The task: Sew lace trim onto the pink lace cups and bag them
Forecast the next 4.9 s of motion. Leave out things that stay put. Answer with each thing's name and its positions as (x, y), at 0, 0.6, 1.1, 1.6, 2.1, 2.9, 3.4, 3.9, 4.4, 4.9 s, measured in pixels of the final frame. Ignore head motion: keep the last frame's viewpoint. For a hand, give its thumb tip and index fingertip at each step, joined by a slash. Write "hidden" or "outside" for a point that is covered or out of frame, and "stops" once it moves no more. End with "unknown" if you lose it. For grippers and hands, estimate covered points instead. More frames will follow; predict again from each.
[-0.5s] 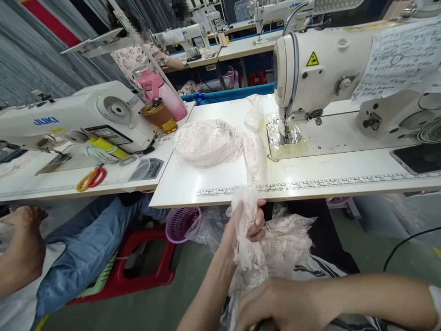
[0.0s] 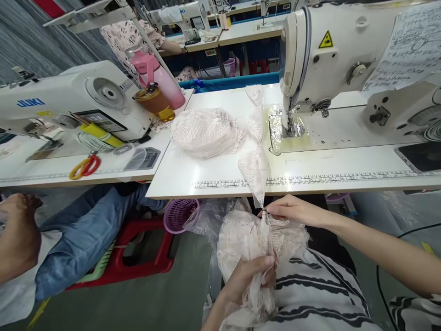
green-handled thread snips: (266, 211) (263, 210) (267, 212) (272, 215) (277, 217) (277, 216) (290, 197) (254, 298) (278, 255) (265, 209)
chain of linked pink lace cups: (255, 152) (256, 147) (256, 147) (256, 147) (256, 147) (256, 147) (256, 147) (260, 149) (258, 142) (257, 147)
bunch of pink lace cups: (256, 274) (257, 274) (258, 262) (258, 258) (262, 258) (261, 258) (257, 258) (245, 252) (254, 267) (256, 276)
left hand: (271, 257)/(274, 267) (275, 254)/(275, 266) (279, 254)/(276, 260) (277, 254)/(274, 241) (273, 254)/(267, 237) (275, 254)/(274, 239) (270, 243)/(270, 239) (249, 209)/(259, 205) (268, 226)/(273, 237) (269, 245)/(264, 273)
right hand: (266, 210)/(266, 225) (263, 207)/(258, 214) unknown

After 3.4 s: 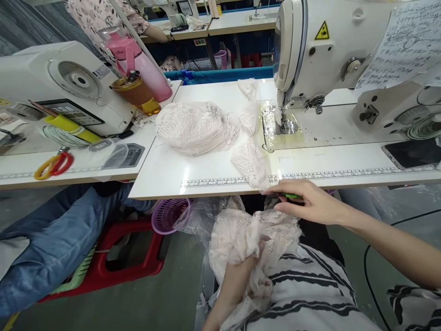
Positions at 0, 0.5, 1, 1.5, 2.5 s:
green-handled thread snips: (284, 195) (248, 299) (272, 255) (258, 208) (271, 203)
bunch of pink lace cups: (251, 257) (238, 252) (247, 268) (250, 276) (254, 265)
left hand: (264, 242)/(264, 238) (242, 208)/(252, 204) (262, 225)/(267, 236) (262, 244)/(257, 273) (268, 238)/(257, 265)
right hand: (274, 203)/(261, 192) (255, 291)/(245, 301) (278, 255)/(256, 261) (261, 206)/(264, 221) (272, 204)/(270, 214)

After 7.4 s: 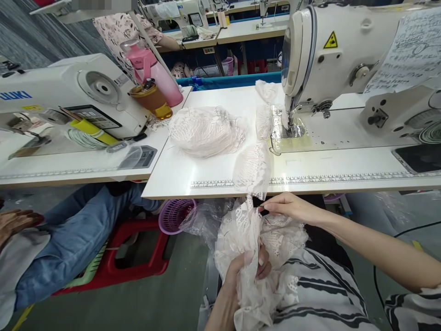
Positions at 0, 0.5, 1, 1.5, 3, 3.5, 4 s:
green-handled thread snips: (263, 210) (261, 185) (258, 314) (267, 205) (265, 319) (264, 204) (263, 202)
bunch of pink lace cups: (252, 276) (250, 268) (247, 264) (257, 282) (246, 261) (253, 280) (254, 280)
left hand: (252, 251)/(262, 245) (244, 231)/(247, 228) (250, 213)/(266, 209) (255, 256)/(266, 252) (244, 219)/(257, 214) (250, 264)/(262, 251) (252, 259)/(262, 246)
right hand: (264, 206)/(259, 214) (271, 186)/(261, 188) outside (266, 201)/(276, 218) outside (266, 202)/(276, 216) (261, 197)/(256, 208)

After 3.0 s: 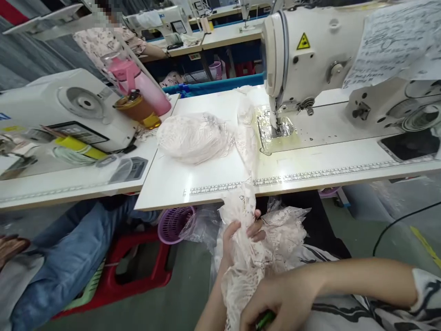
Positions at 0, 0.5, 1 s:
green-handled thread snips: (263, 321) (257, 206) (255, 204)
bunch of pink lace cups: (243, 265) (251, 282) (252, 282)
left hand: (238, 223)/(252, 216) (247, 267)/(259, 253) (249, 262)/(259, 248)
right hand: outside (258, 203)/(270, 217) (253, 199)/(249, 210)

